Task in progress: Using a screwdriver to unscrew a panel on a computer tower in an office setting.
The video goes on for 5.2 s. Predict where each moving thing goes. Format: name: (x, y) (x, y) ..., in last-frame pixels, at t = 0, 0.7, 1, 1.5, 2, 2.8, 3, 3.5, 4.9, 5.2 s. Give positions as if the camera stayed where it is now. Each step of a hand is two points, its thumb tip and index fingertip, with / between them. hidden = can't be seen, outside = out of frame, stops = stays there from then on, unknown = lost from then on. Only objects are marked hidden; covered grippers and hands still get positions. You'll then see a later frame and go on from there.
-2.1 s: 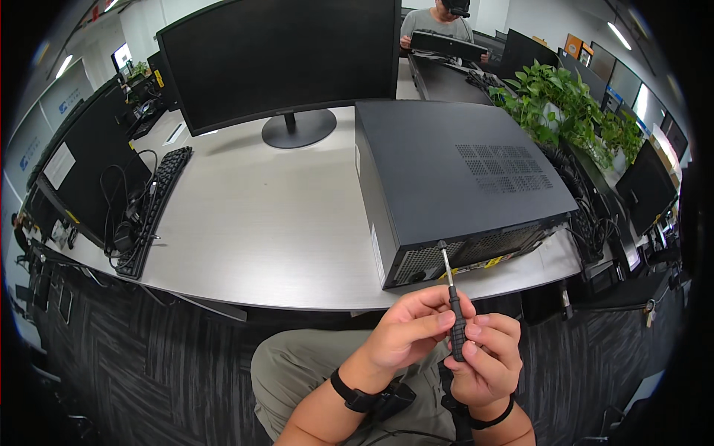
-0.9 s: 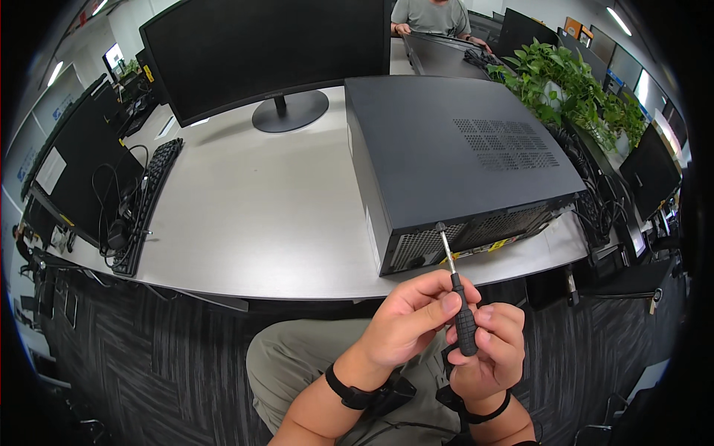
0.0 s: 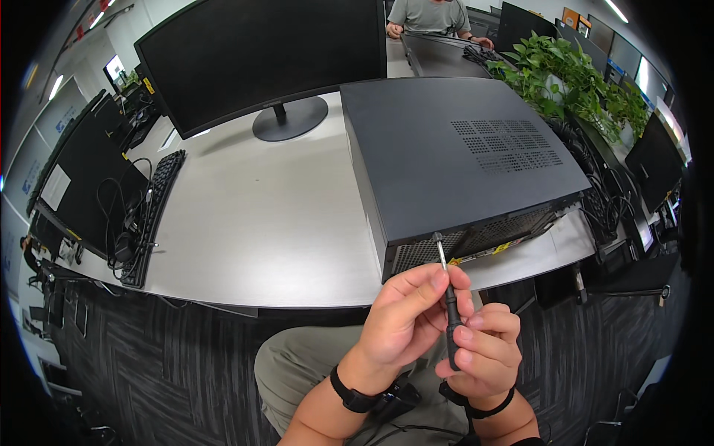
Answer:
black-handled screwdriver: (451, 301) (444, 299) (450, 299) (433, 297) (410, 288) (317, 213) (328, 213) (316, 192) (348, 198) (348, 198)
black computer tower: (455, 171) (455, 171) (455, 171) (455, 171) (458, 160) (482, 177) (482, 176) (485, 205) stops
left hand: (432, 272)/(459, 279) (426, 267)/(450, 278) (428, 265)/(450, 276) (420, 264)/(442, 274) (408, 294)/(424, 278) (313, 217)/(314, 208) (322, 218)/(323, 208) (309, 199)/(306, 190) (343, 208)/(345, 195) (343, 210)/(345, 195)
right hand: (426, 370)/(449, 357) (420, 368)/(440, 351) (431, 356)/(453, 346) (440, 341)/(453, 317) (559, 197)/(565, 171) (522, 282)/(531, 216) (517, 280)/(520, 221) (552, 317)/(558, 262) (569, 331)/(574, 272) (568, 286)/(569, 222)

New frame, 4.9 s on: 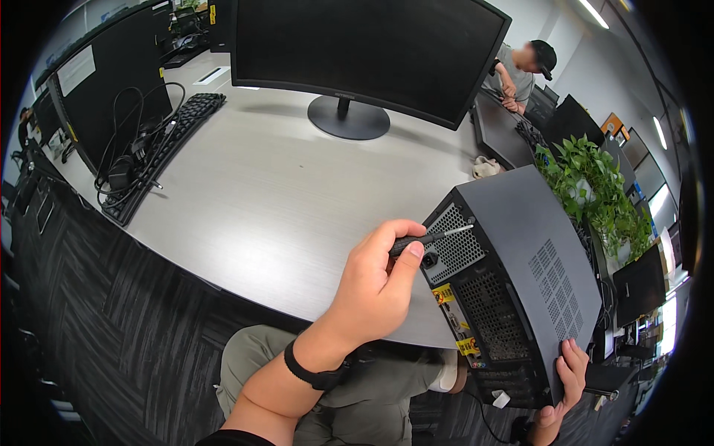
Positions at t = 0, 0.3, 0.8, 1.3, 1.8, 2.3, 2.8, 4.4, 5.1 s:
left hand: (418, 249)/(419, 234) (416, 250)/(418, 234) (414, 247)/(416, 231) (417, 253)/(424, 237) (424, 255)/(418, 241) (428, 255)/(420, 250) (414, 250)/(402, 240) (437, 255)/(424, 244) (416, 250)/(395, 240)
right hand: (547, 403)/(562, 359) (560, 369)/(573, 321) (534, 374)/(544, 312) stops

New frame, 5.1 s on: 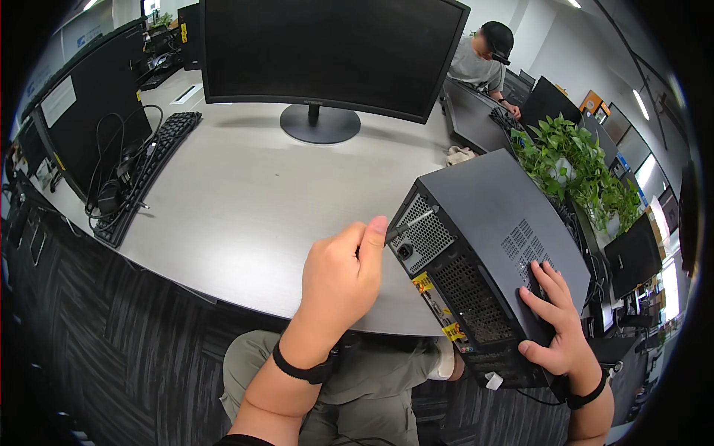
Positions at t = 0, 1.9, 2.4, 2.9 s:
black-handled screwdriver: (394, 233) (386, 196) (312, 187) (245, 206)
small black screw: (436, 207) hidden (320, 253) (320, 253)
left hand: (386, 242)/(366, 235) (367, 184)/(361, 213) (300, 190)/(298, 194) (231, 216)/(236, 207)

